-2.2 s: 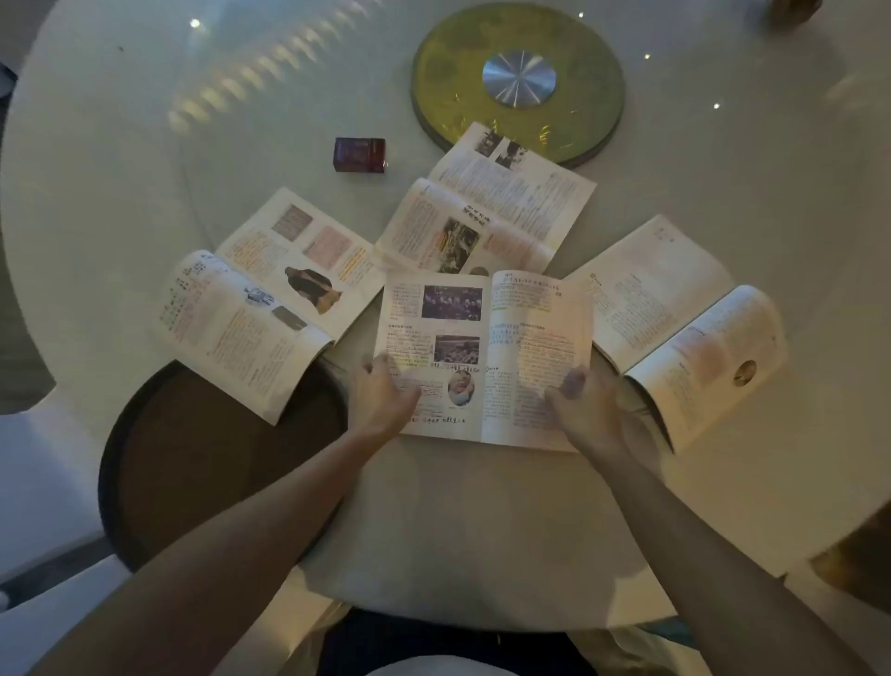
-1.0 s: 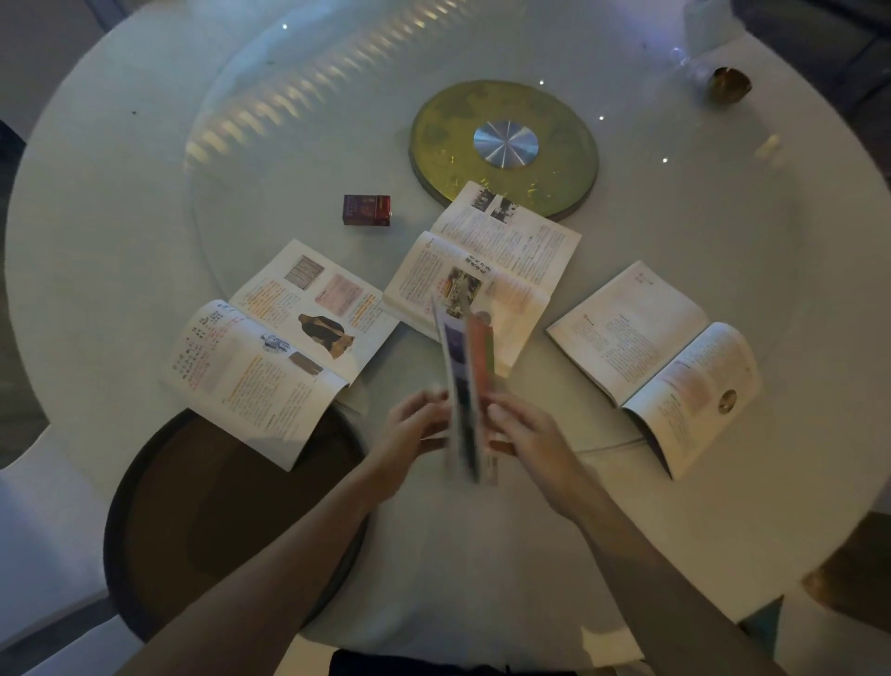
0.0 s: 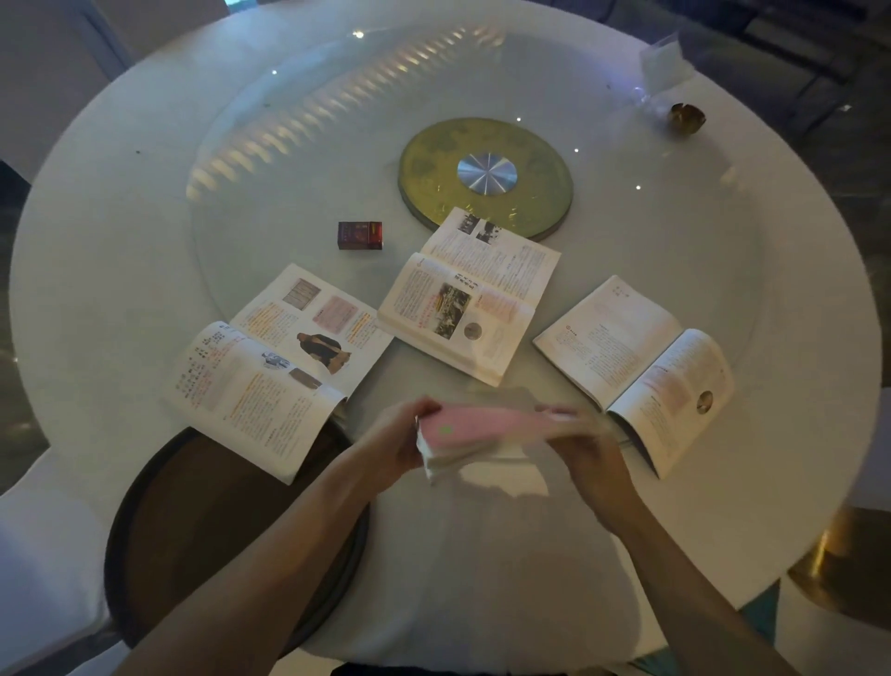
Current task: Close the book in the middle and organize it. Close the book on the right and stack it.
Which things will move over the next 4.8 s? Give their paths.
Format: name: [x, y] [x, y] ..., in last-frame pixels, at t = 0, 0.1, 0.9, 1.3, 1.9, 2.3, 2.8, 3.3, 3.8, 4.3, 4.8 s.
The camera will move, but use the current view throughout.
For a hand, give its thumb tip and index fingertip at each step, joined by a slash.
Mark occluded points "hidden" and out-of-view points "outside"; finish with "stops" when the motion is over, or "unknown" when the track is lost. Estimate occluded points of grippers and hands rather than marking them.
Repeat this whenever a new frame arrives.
World History textbook with blue-green picture cover: [498, 432] [505, 416] [481, 436] [510, 402] [493, 418] stops
World History book with plain tan and pink cover: [640, 369] [640, 369] [640, 369] [640, 369] [640, 369] [640, 369] [640, 371] [645, 375] [669, 379] [635, 385] [647, 363]
left hand: [443, 409]/[448, 415] [434, 406]/[441, 413] [487, 403]/[491, 402] [486, 355]/[477, 318] [469, 452]/[459, 415] [584, 374]/[567, 351] [593, 363]/[561, 327] [584, 372]/[558, 353] [602, 402]/[599, 403] [609, 391]/[607, 400] [605, 366]/[598, 365]
right hand: [545, 422]/[539, 415] [541, 401]/[534, 398] [531, 415]/[534, 359] [542, 408]/[530, 399] [537, 449]/[555, 465] [682, 431]/[681, 451] [693, 426]/[680, 439] [693, 417]/[685, 418] [732, 383]/[721, 372] [681, 440]/[681, 438] [724, 391]/[700, 372]

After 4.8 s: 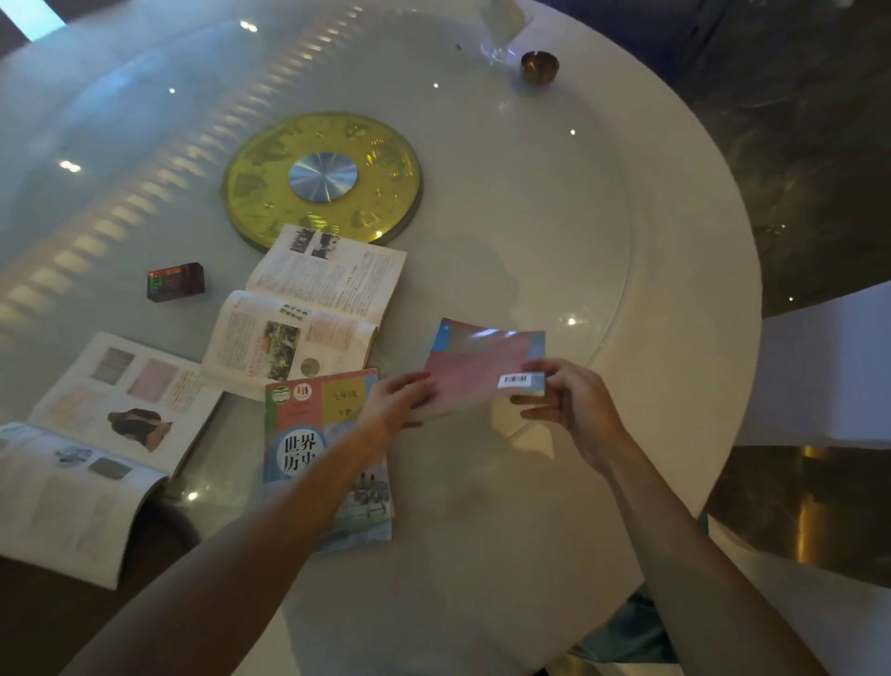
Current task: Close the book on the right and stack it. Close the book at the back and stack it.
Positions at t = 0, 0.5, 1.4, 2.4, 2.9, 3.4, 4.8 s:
World History book with plain tan and pink cover: [480, 369] [441, 357] [289, 441] [323, 468] [323, 462] stops
Chinese History textbook with golden relief cover: [306, 309] [306, 309] [306, 309] [306, 309] [306, 309] [314, 300] [465, 361]
left hand: [432, 384]/[433, 381] [370, 359]/[380, 345] [244, 470]/[250, 455] [277, 484]/[276, 480] [253, 432]/[254, 438] [256, 328]/[239, 319] [372, 349]/[385, 352]
right hand: [551, 390]/[524, 374] [498, 320]/[493, 329] [374, 487]/[348, 532] [370, 425]/[361, 425] [373, 387]/[374, 389] [375, 331]/[377, 332] [558, 377]/[542, 375]

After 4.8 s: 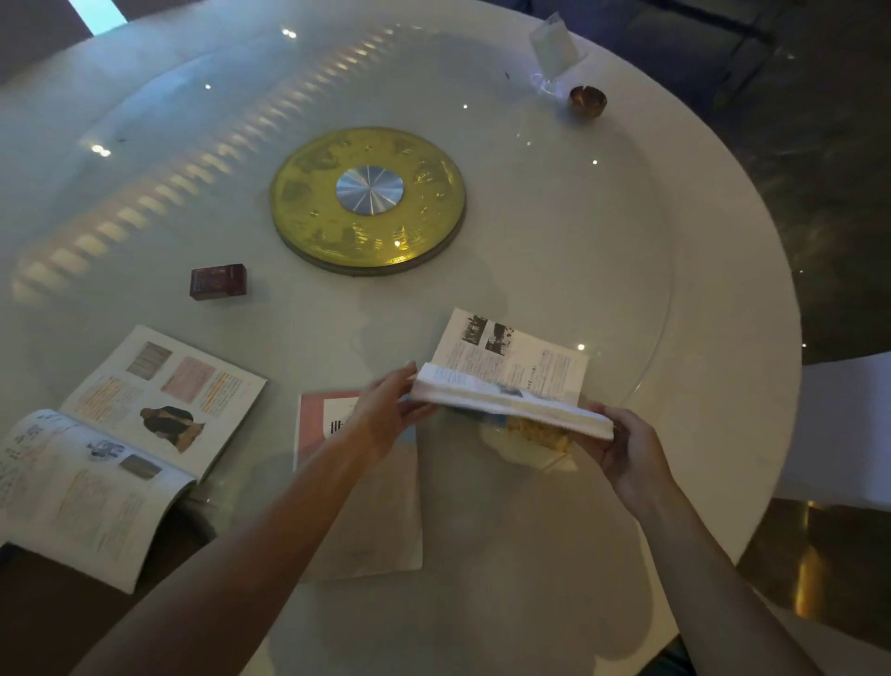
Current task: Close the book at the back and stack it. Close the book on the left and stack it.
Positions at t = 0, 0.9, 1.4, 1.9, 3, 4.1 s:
Chinese History textbook with golden relief cover: [508, 390] [515, 377] [530, 414] [411, 439] [347, 465] [305, 456]
left hand: [416, 370]/[428, 374] [492, 401]/[482, 403] [488, 414]/[479, 410] [356, 448]/[357, 438] [301, 475]/[299, 462] [111, 430]/[105, 428]
right hand: [602, 415]/[586, 412] [578, 404]/[582, 394] [578, 449]/[581, 456] [469, 450]/[466, 453] [409, 465]/[412, 463] [245, 382]/[266, 360]

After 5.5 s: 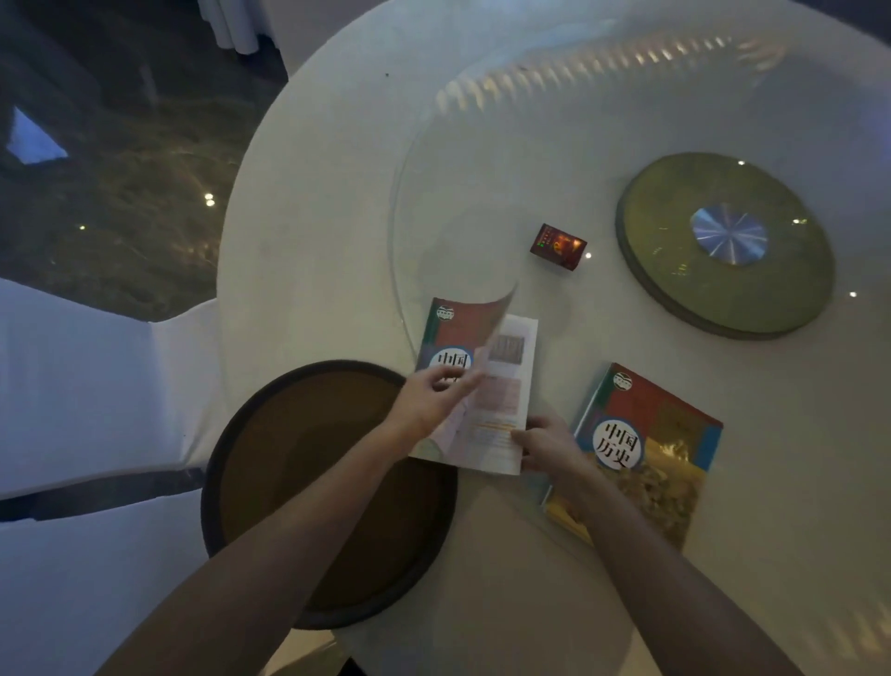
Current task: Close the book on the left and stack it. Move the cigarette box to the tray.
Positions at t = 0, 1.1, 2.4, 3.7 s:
Chinese History textbook with horse chariot cover: [473, 387] [617, 424] [628, 469] [628, 469]
dark red cigarette box: [558, 247] [558, 247] [558, 247] [508, 308]
left hand: [476, 374]/[467, 378] [581, 416]/[580, 408] [570, 394]/[562, 377] [494, 303]/[480, 303]
right hand: [514, 436]/[508, 424] [670, 470]/[657, 460] [684, 435]/[703, 425] [523, 313]/[522, 303]

